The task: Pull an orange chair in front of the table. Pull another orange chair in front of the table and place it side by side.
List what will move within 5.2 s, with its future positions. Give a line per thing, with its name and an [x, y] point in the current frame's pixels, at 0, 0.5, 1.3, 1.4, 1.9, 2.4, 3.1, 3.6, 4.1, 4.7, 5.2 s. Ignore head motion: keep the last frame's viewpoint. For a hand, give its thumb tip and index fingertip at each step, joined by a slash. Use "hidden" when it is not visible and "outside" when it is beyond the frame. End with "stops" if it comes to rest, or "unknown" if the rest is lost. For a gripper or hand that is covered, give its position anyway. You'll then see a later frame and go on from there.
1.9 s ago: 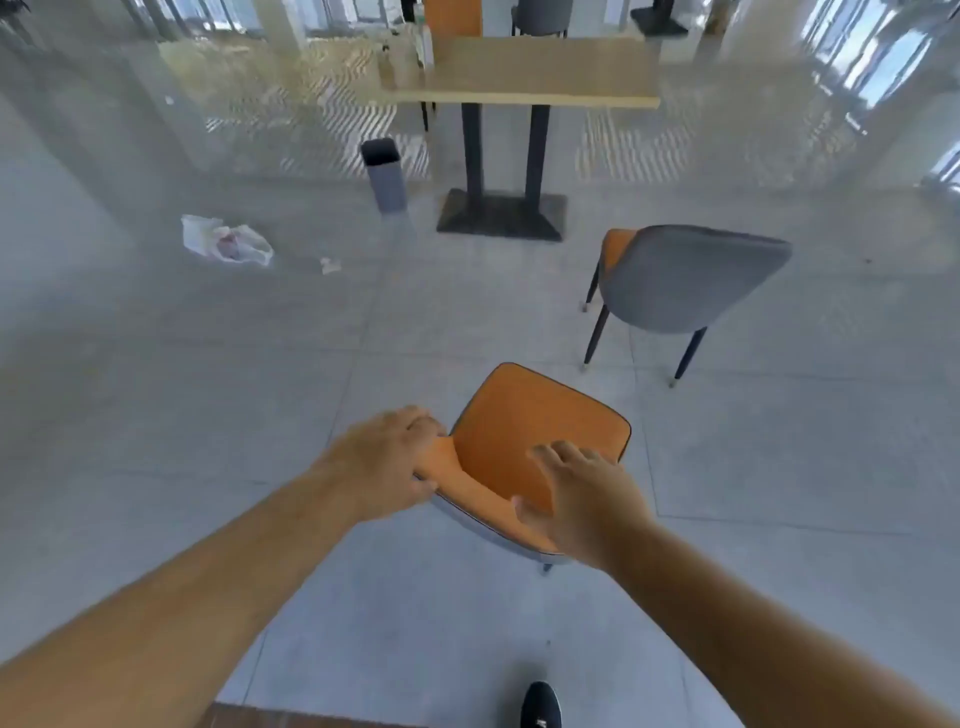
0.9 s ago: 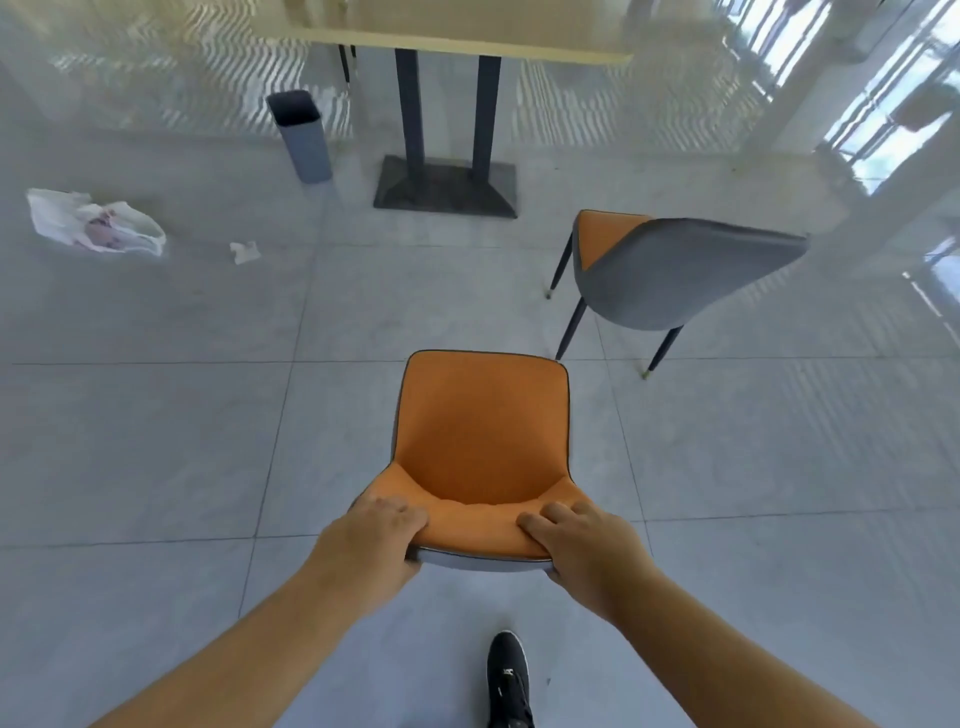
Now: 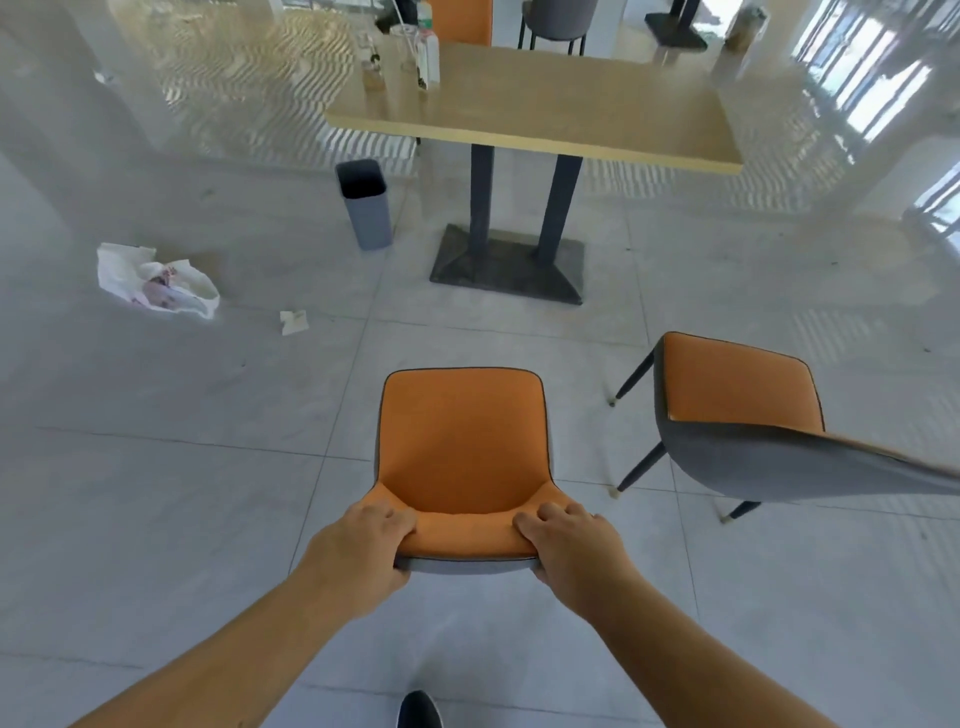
orange chair with gray back: [463, 468] [459, 338] [461, 220] [462, 213] [477, 232] [477, 232] [477, 232] [477, 232] [477, 232] [484, 193] [515, 114]
orange chair with gray back: [750, 428] [750, 428] [750, 428] [750, 428] [750, 428] [750, 428] [711, 389] [634, 295] [611, 236] [613, 214] [618, 165]
left hand: [411, 556]/[412, 528] [412, 365]/[414, 348] [419, 193]/[423, 182] [420, 184]/[423, 173] [530, 137]/[534, 129] [912, 400]/[892, 383] [747, 358]/[743, 353] [625, 254]/[629, 253] [595, 204]/[599, 201] [497, 210]/[501, 197] [558, 121]/[548, 111]
right hand: [522, 555]/[517, 521] [500, 365]/[499, 349] [488, 200]/[488, 194] [487, 189]/[489, 183] [635, 216]/[658, 206] [926, 405]/[940, 400] [844, 395]/[828, 376] [709, 276]/[700, 268] [673, 223]/[666, 217] [605, 210]/[600, 213] [604, 140]/[612, 136]

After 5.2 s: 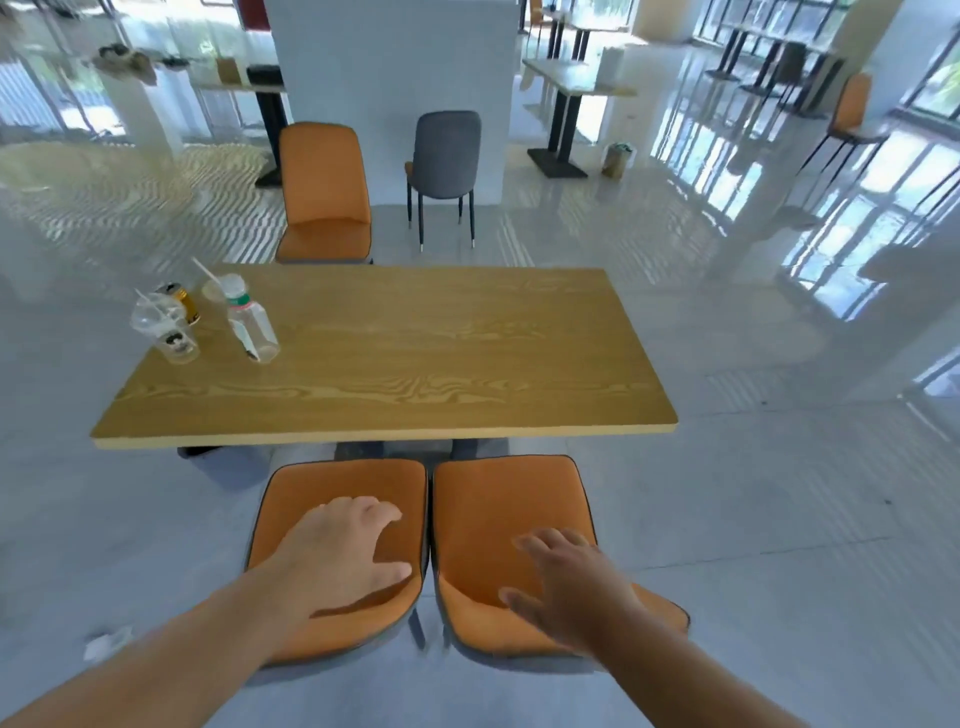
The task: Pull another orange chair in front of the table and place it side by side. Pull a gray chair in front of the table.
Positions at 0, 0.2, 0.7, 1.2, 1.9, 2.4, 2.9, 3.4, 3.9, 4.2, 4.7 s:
left hand: [414, 563]/[402, 507] [543, 371]/[510, 309] outside outside [859, 35]/[837, 17] [683, 21]/[666, 4] [590, 19]/[576, 6] [516, 50]/[499, 41] [453, 99]/[443, 90] [439, 120]/[437, 119] [447, 120]/[445, 121]
right hand: [498, 588]/[510, 535] [661, 395]/[672, 342] outside outside [913, 16]/[908, 5] [709, 15]/[700, 2] [623, 7]/outside [540, 42]/[531, 36] [473, 96]/[465, 89] [465, 118]/[460, 119] [472, 119]/[465, 120]

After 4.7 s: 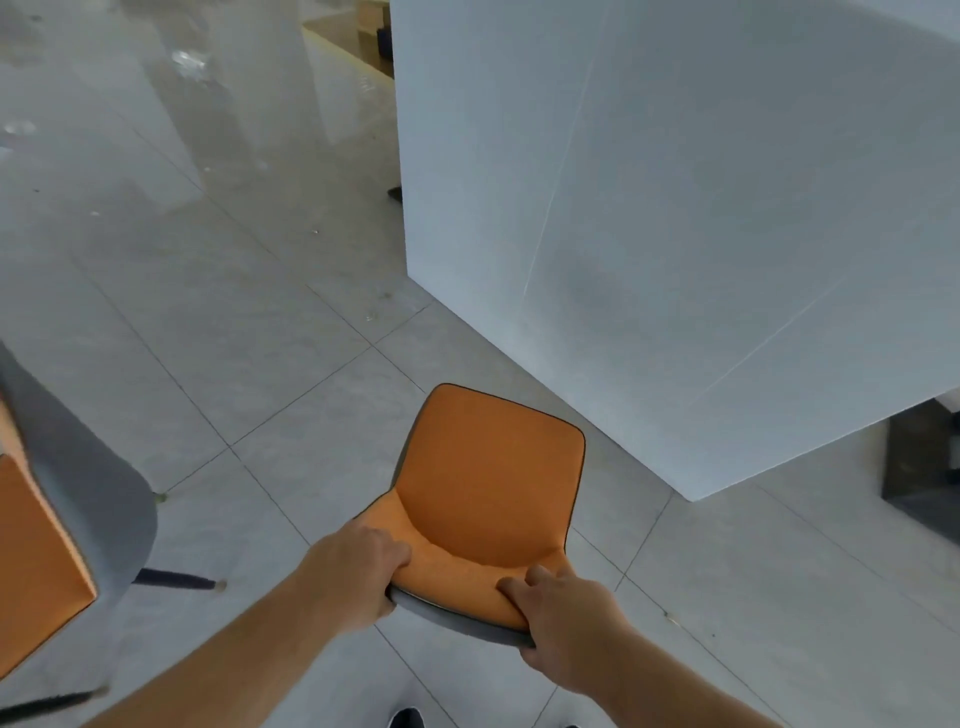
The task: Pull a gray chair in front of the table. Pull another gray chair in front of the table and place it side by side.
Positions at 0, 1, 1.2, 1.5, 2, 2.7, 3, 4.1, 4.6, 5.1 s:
gray-backed chair with orange seat: [480, 510] outside outside outside outside outside stops
gray-backed chair with orange seat: [60, 525] [60, 525] [60, 525] [60, 525] [60, 525] [60, 525] [60, 525] [60, 525] outside outside
left hand: [395, 586]/[398, 571] outside outside outside unknown
right hand: [513, 636]/[503, 591] outside outside outside unknown

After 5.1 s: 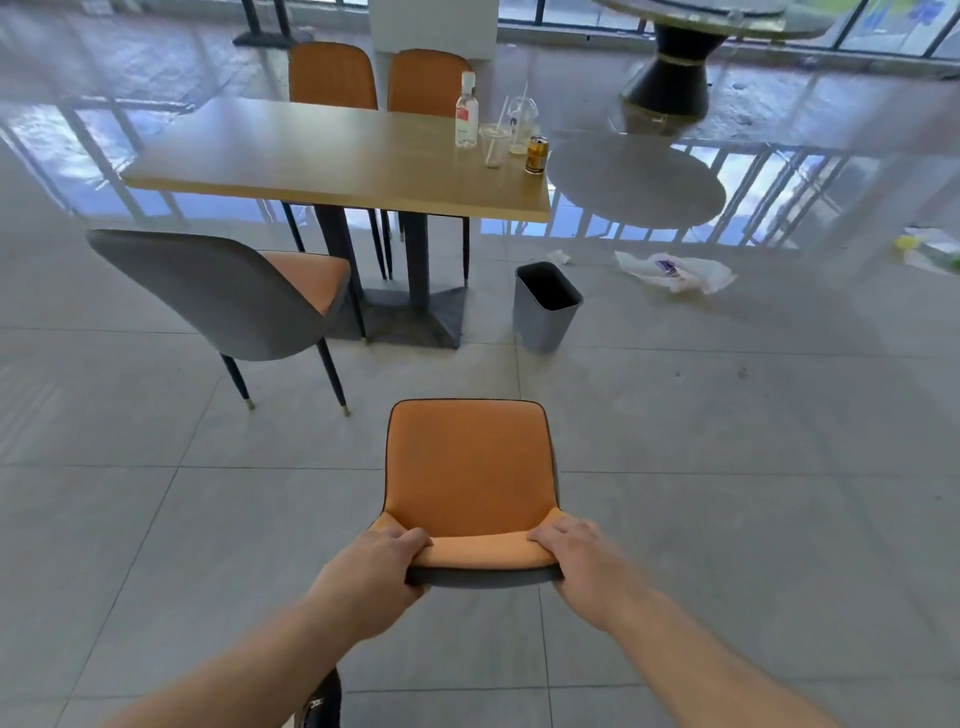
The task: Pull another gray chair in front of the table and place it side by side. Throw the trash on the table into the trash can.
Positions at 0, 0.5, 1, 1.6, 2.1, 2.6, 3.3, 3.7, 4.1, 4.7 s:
gray-backed chair with orange seat: [247, 297] [247, 297] [247, 297] [247, 297] [255, 284] [251, 272] [364, 190] stops
gray-backed chair with orange seat: [471, 492] [412, 394] [416, 321] [422, 299] [423, 294] [406, 299] hidden hidden hidden hidden
left hand: [431, 574]/[436, 549] [338, 402]/[351, 383] [360, 294]/[372, 278] [376, 266]/[390, 252] [217, 255]/[225, 247] [225, 253]/[231, 256] outside outside outside outside
right hand: [557, 566]/[526, 534] [442, 402]/[421, 380] [453, 281]/[431, 272] [458, 262]/[451, 251] [370, 246]/[365, 252] [335, 251]/[331, 259] outside outside outside outside

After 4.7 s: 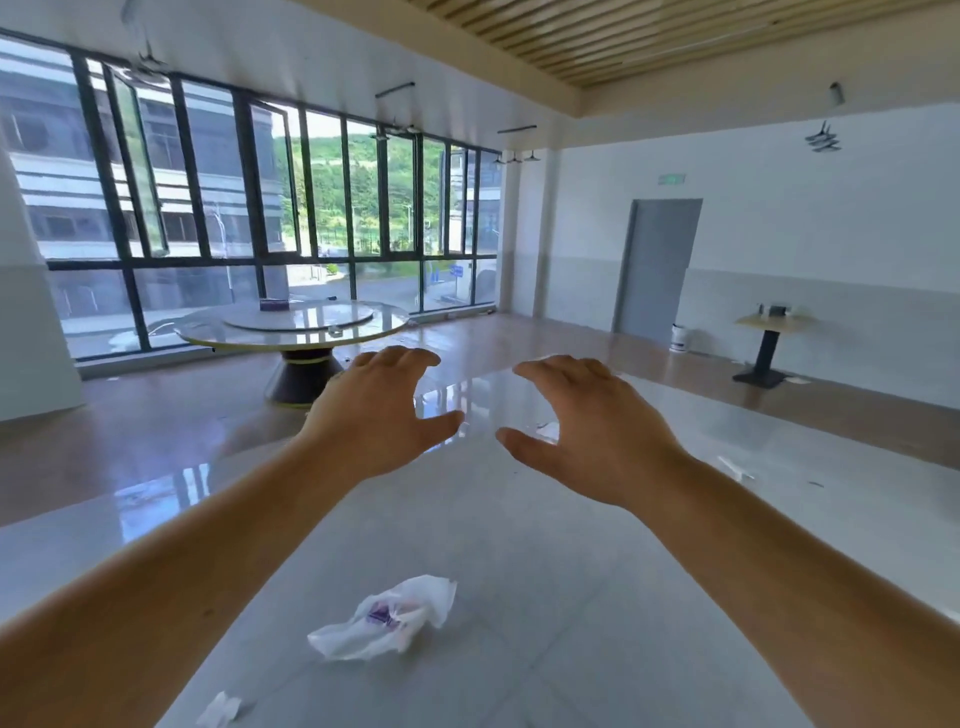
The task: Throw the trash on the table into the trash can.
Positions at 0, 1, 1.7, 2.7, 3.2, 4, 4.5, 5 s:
left hand: [461, 414]/[435, 356] [69, 449]/outside outside outside outside outside outside outside
right hand: [505, 429]/[521, 368] [168, 421]/[134, 397] outside outside outside outside outside outside

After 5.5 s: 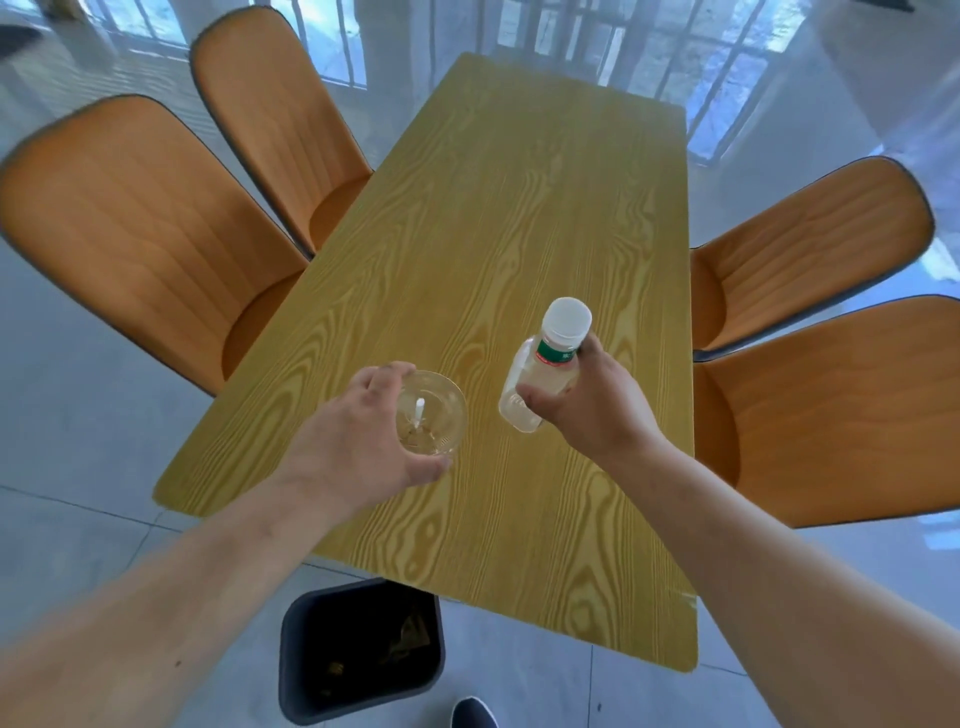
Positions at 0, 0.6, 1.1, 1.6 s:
clear plastic cup with white straw: [426, 416] [212, 669] [242, 725] outside
clear plastic bottle with white cap: [543, 368] [371, 656] [367, 679] outside
left hand: [452, 459]/[406, 363] outside/[187, 596] outside/[223, 670] outside/[263, 658]
right hand: [522, 386]/[551, 341] [324, 721]/[375, 621] [346, 704]/[385, 639] [344, 703]/[387, 626]

